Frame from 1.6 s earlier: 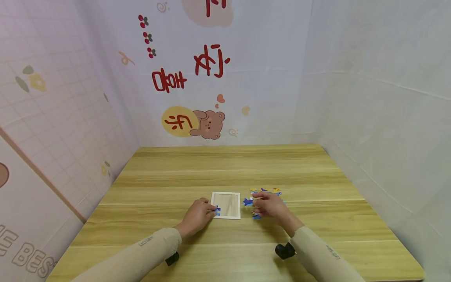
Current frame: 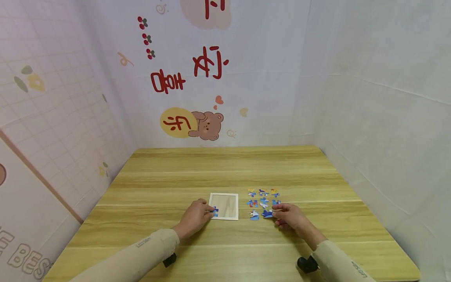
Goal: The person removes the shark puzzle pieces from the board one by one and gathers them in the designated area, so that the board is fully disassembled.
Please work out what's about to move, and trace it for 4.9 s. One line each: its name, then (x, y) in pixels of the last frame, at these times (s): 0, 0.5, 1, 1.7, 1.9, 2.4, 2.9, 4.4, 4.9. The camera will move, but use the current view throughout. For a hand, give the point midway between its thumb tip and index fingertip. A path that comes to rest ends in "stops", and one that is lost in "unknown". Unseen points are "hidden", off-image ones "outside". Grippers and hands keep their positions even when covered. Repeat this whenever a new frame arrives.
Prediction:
right hand: (273, 214) (275, 215) (277, 214) (271, 210) (256, 208) (219, 208) (215, 210) (216, 208) (221, 205)

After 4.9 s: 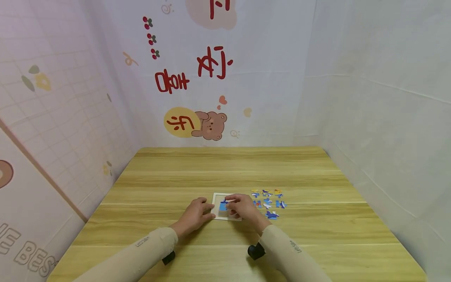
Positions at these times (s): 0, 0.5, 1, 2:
light blue corner puzzle piece: (223, 206) (232, 205) (249, 203) hidden
right hand: (224, 205) (233, 204) (252, 201) unknown

